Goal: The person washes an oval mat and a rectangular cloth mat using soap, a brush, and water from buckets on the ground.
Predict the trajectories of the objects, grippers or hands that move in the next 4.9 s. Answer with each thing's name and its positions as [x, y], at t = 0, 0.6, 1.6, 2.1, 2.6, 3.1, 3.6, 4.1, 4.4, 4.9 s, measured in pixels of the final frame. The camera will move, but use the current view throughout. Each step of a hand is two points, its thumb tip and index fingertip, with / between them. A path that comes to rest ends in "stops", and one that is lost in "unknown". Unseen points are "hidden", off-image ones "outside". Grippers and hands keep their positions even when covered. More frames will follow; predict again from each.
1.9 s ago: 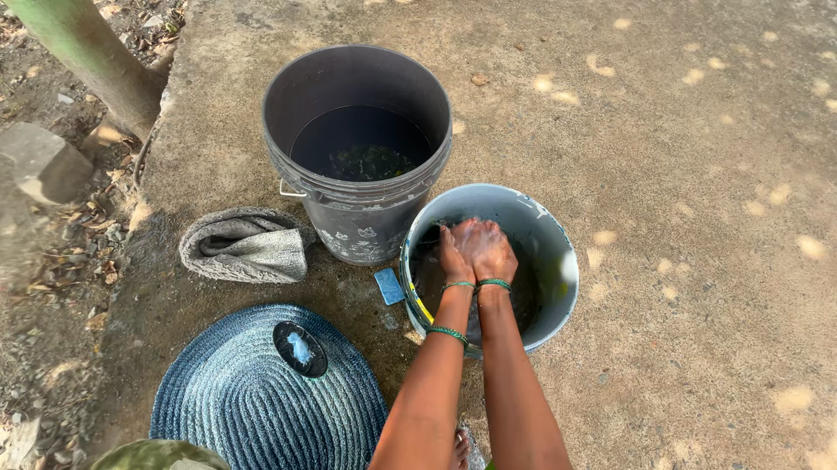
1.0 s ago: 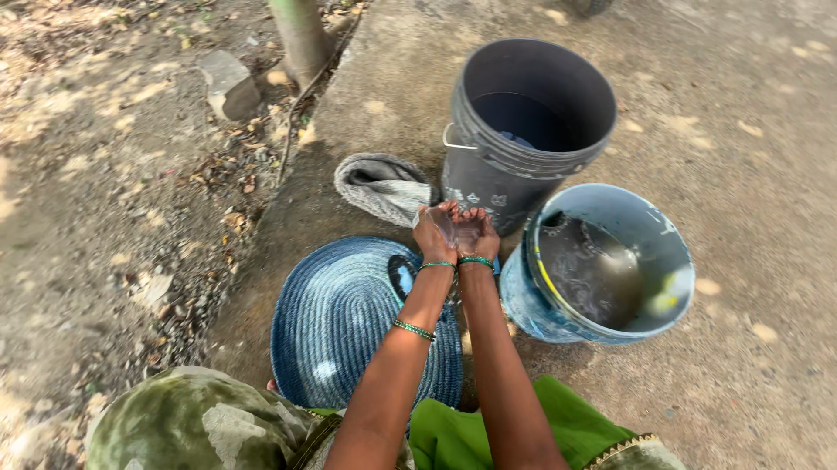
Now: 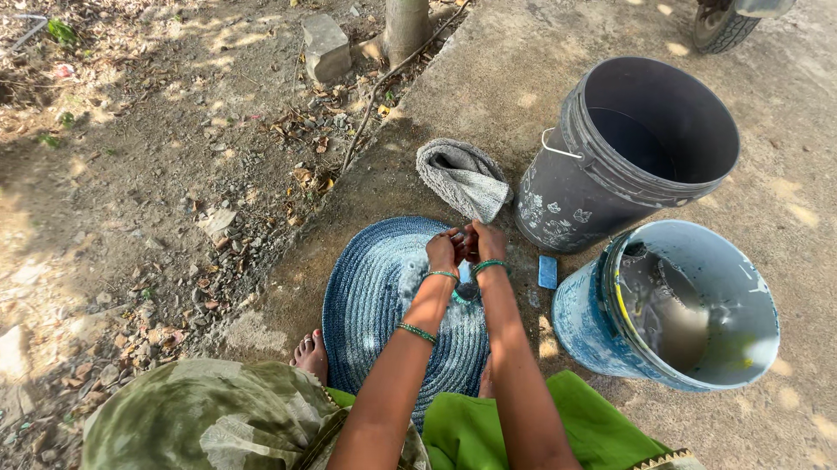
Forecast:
black oval scrub brush with green bristles: [464, 277] [464, 277] [463, 265] [466, 263] [458, 262] [435, 267] [474, 268] [444, 267] [460, 270] [475, 266]
left hand: [449, 234]/[456, 229] [458, 253]/[464, 244] [463, 292]/[460, 271] [438, 295]/[434, 271] [418, 297]/[417, 268] [409, 300]/[415, 270] stops
right hand: [477, 222]/[469, 231] [478, 241]/[470, 244] [470, 289]/[459, 270] [455, 288]/[469, 259] [452, 274]/[470, 257] [430, 284]/[444, 255] [461, 286]/[485, 253] [438, 288]/[453, 254] [450, 289]/[472, 258] [465, 285]/[487, 255]

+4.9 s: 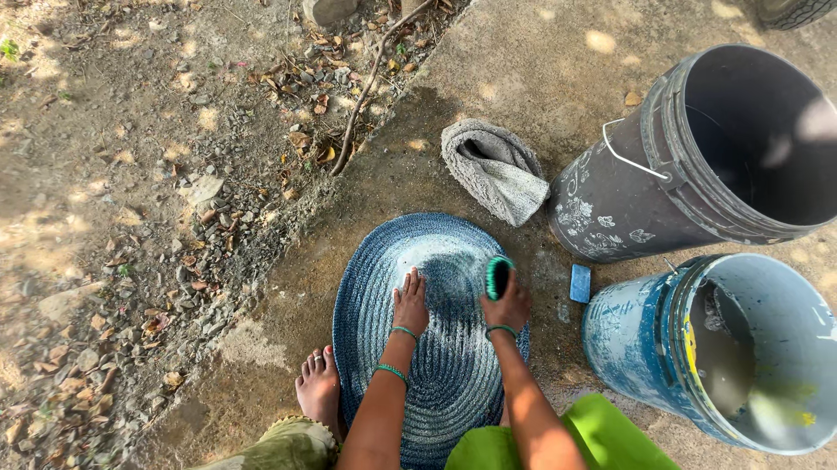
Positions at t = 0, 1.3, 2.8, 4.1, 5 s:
black oval scrub brush with green bristles: [498, 278] [438, 255] [431, 286] [472, 291] [466, 276]
left hand: [419, 306]/[422, 274] [407, 275]/[388, 264] [412, 282]/[403, 272] [414, 285]/[400, 272] [446, 290]/[441, 259]
right hand: [483, 295]/[512, 266] [432, 277]/[448, 239] [424, 302]/[447, 274] [497, 287]/[495, 295] [451, 283]/[472, 257]

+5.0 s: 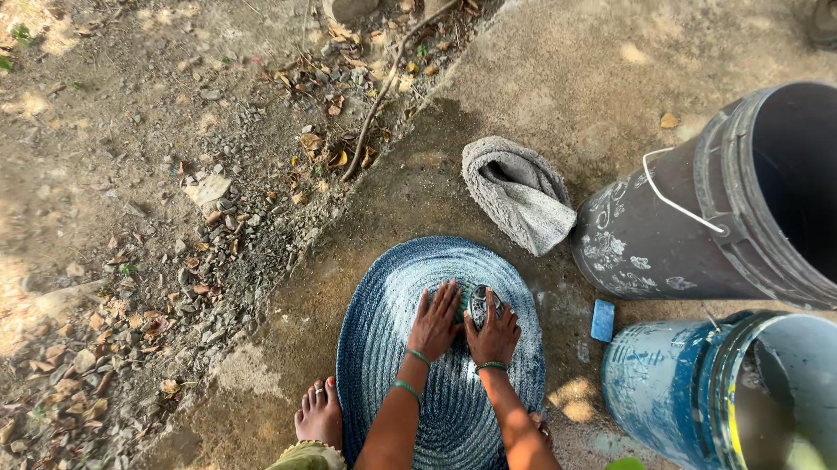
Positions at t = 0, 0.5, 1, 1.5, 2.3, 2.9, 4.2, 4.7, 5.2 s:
black oval scrub brush with green bristles: [481, 308] [476, 306] [440, 315] [407, 303] [523, 285] [402, 271] [536, 311] [537, 370] [535, 364]
left hand: [460, 321]/[456, 288] [417, 306]/[398, 277] [403, 315]/[385, 287] [395, 315]/[383, 284] [396, 311]/[384, 284] [397, 311]/[381, 285] [399, 307]/[382, 282] [473, 345]/[472, 312] [473, 388]/[496, 363]
right hand: [466, 314]/[490, 288] [461, 313]/[488, 289] [426, 320]/[449, 292] [399, 316]/[402, 283] [502, 284]/[529, 263] [392, 283]/[404, 250] [518, 308]/[547, 292] [516, 368]/[550, 348] [514, 363]/[549, 346]

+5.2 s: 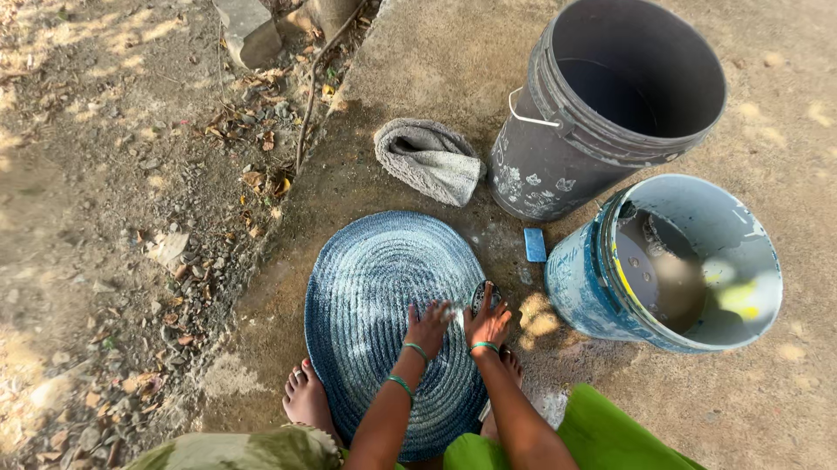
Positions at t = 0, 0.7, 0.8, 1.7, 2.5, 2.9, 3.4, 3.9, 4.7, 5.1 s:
black oval scrub brush with green bristles: [485, 300] [486, 300] [487, 297] [379, 239] [459, 263] [462, 279] [441, 245] [351, 251] [446, 245] [414, 251]
left hand: [439, 341]/[454, 312] [405, 326]/[398, 286] [396, 319]/[385, 276] [393, 335]/[373, 275] [394, 337]/[371, 273] [393, 338]/[370, 272] [396, 336]/[372, 272] [391, 340]/[377, 287] [392, 338]/[370, 273] [393, 336]/[371, 272]
right hand: [467, 306]/[492, 281] [469, 299]/[496, 279] [469, 298]/[497, 281] [366, 256]/[376, 221] [440, 268]/[461, 245] [445, 283]/[466, 261] [424, 255]/[437, 228] [350, 272]/[343, 242] [430, 255]/[444, 228] [401, 267]/[408, 237]

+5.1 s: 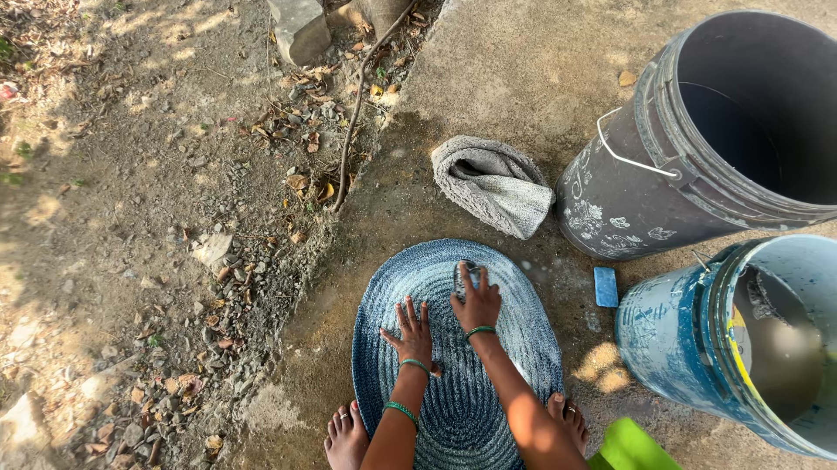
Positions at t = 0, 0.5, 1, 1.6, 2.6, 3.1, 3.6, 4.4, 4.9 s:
black oval scrub brush with green bristles: [468, 282] [427, 281] [497, 296] [464, 287] [504, 304] [500, 286] [426, 276] [529, 282] [538, 287]
right hand: [453, 297]/[463, 266] [420, 298]/[421, 266] [479, 305]/[497, 279] [449, 302]/[457, 271] [487, 316]/[503, 287] [482, 296]/[497, 268] [422, 291]/[421, 258] [510, 286]/[533, 261] [515, 287]/[542, 267]

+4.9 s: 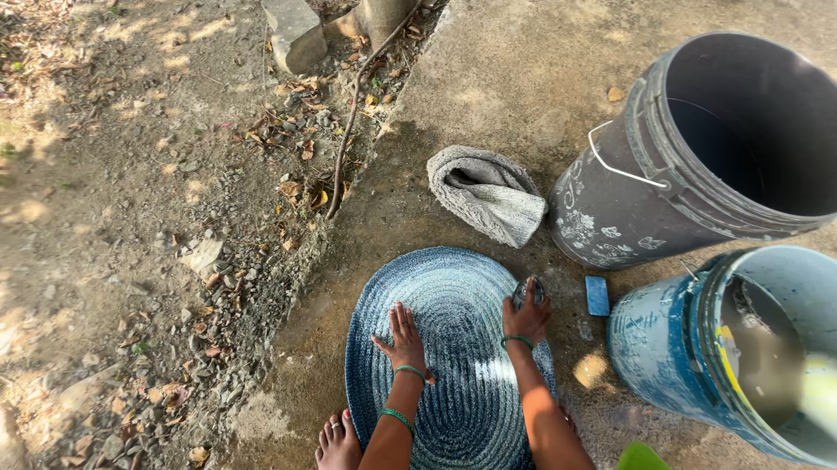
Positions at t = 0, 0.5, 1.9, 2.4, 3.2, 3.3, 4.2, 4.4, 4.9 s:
black oval scrub brush with green bristles: [528, 295] [431, 277] [431, 319] [402, 335] [478, 274] [479, 279] [443, 375] [445, 368] [442, 364]
left hand: [437, 383]/[405, 310] [435, 384]/[407, 314] [434, 395]/[390, 343] [426, 397]/[384, 346] [429, 405]/[381, 350] [429, 404]/[381, 349] [419, 376]/[410, 343] [430, 386]/[414, 344] [429, 385]/[412, 343]
right hand: [506, 295]/[533, 276] [421, 293]/[427, 264] [419, 345]/[425, 300] [398, 358]/[391, 320] [466, 287]/[476, 253] [463, 292]/[475, 258] [432, 401]/[433, 360] [431, 394]/[436, 355] [431, 390]/[433, 351]

